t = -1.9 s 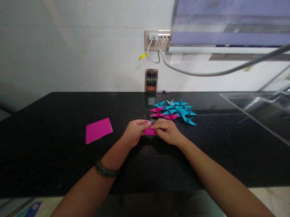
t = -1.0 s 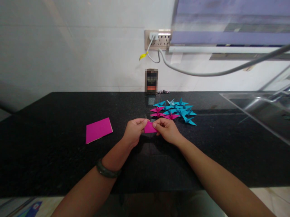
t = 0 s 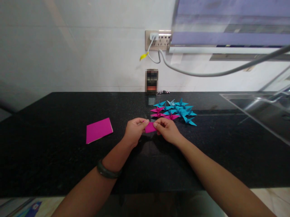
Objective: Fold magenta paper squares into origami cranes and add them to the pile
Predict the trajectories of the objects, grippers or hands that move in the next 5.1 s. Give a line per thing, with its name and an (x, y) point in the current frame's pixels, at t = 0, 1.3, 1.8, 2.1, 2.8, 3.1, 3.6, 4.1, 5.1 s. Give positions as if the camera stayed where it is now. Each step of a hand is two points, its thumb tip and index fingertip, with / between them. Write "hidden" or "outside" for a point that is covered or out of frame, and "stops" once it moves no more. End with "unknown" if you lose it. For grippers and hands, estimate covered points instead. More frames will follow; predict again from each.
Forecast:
folded magenta origami paper: (150, 127) (151, 122) (153, 120) (153, 120) (153, 121) (155, 125) (153, 124) (153, 126) (154, 128)
right hand: (154, 124)/(155, 128) (156, 127)/(151, 125) (156, 123)/(155, 124) (156, 122)/(155, 124) (155, 122)/(156, 124) (153, 127)/(153, 117) (148, 129)/(153, 132) (148, 130)/(152, 132) (147, 133)/(151, 135)

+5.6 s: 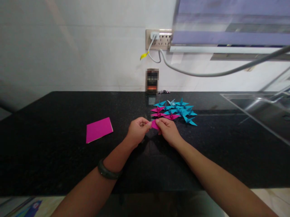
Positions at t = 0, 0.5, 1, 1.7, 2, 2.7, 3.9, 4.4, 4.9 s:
left hand: (153, 123)/(150, 125) (156, 125)/(153, 126) (154, 124)/(152, 123) (154, 126)/(152, 123) (155, 123)/(154, 126) (152, 123)/(152, 126) (152, 122)/(150, 125) (149, 119)/(147, 124) (149, 119)/(146, 121)
right hand: (156, 120)/(155, 126) (154, 123)/(155, 123) (154, 124)/(155, 124) (156, 125)/(154, 124) (157, 124)/(154, 126) (153, 124)/(154, 126) (154, 122)/(157, 125) (154, 124)/(154, 120) (155, 121)/(157, 117)

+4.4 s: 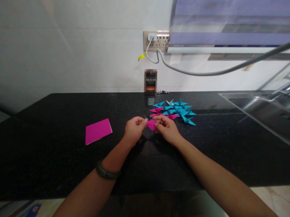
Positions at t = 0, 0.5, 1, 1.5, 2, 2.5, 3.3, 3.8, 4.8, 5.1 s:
left hand: (148, 120)/(146, 124) (148, 119)/(145, 122) (154, 125)/(152, 120) (153, 123)/(150, 121) (153, 122)/(150, 124) (152, 123)/(149, 123) (152, 123)/(152, 127) (149, 122)/(150, 129) (155, 128)/(153, 127) (155, 126)/(153, 126)
right hand: (153, 124)/(153, 120) (154, 122)/(156, 117) (154, 124)/(152, 124) (153, 124)/(153, 123) (153, 122)/(154, 125) (152, 122)/(154, 125) (150, 124)/(153, 126) (151, 124)/(154, 128) (156, 120)/(155, 124) (154, 123)/(154, 123)

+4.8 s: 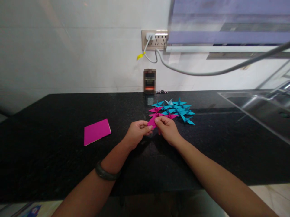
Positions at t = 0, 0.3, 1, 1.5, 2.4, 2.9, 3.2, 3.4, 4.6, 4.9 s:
left hand: (155, 128)/(152, 126) (154, 126)/(152, 126) (153, 126)/(151, 125) (154, 124)/(151, 123) (151, 123)/(150, 124) (153, 125)/(150, 121) (151, 125)/(151, 121) (151, 124)/(152, 121) (155, 128)/(154, 122) (150, 124)/(152, 120)
right hand: (155, 120)/(154, 124) (153, 123)/(153, 123) (157, 122)/(153, 115) (153, 125)/(149, 123) (154, 121)/(153, 123) (155, 121)/(154, 120) (154, 123)/(150, 118) (153, 123)/(149, 119) (153, 123)/(153, 123) (153, 126)/(148, 126)

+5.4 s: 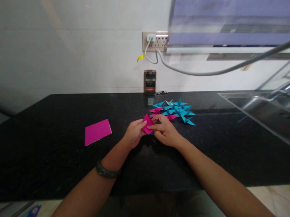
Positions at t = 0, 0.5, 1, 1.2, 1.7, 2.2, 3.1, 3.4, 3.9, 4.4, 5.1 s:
folded magenta origami paper: (148, 124) (150, 129) (151, 129) (151, 129) (149, 130) (153, 126) (153, 127) (152, 128) (152, 129) (152, 130) (149, 124)
left hand: (150, 121)/(151, 122) (155, 131)/(153, 122) (151, 129)/(152, 123) (150, 127)/(152, 123) (150, 127)/(152, 122) (149, 121)/(152, 124) (153, 123)/(152, 118) (154, 125)/(153, 120) (153, 126)/(154, 124) (152, 126)/(153, 125) (147, 122)/(144, 116)
right hand: (154, 130)/(148, 130) (153, 124)/(153, 126) (153, 124)/(153, 127) (153, 124)/(155, 128) (153, 125)/(154, 129) (156, 121)/(156, 125) (154, 122)/(152, 120) (154, 121)/(154, 124) (156, 120)/(154, 123) (152, 123)/(152, 125) (155, 125)/(156, 127)

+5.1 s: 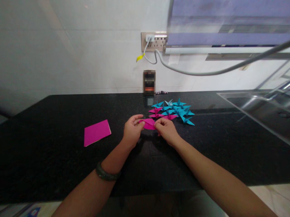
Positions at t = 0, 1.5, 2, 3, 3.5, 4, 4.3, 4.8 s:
folded magenta origami paper: (149, 124) (145, 129) (146, 130) (145, 129) (149, 130) (148, 130) (147, 128) (145, 128)
left hand: (146, 123)/(144, 117) (149, 122)/(148, 123) (148, 121)/(150, 122) (144, 118)/(149, 122) (150, 124)/(148, 123) (151, 124)/(148, 124) (152, 124)/(149, 121) (151, 122)/(147, 120)
right hand: (154, 125)/(156, 127) (149, 134)/(150, 135) (149, 135)/(150, 136) (148, 134)/(151, 136) (152, 133)/(155, 134) (152, 134)/(155, 134) (151, 132)/(152, 134) (148, 134)/(149, 135)

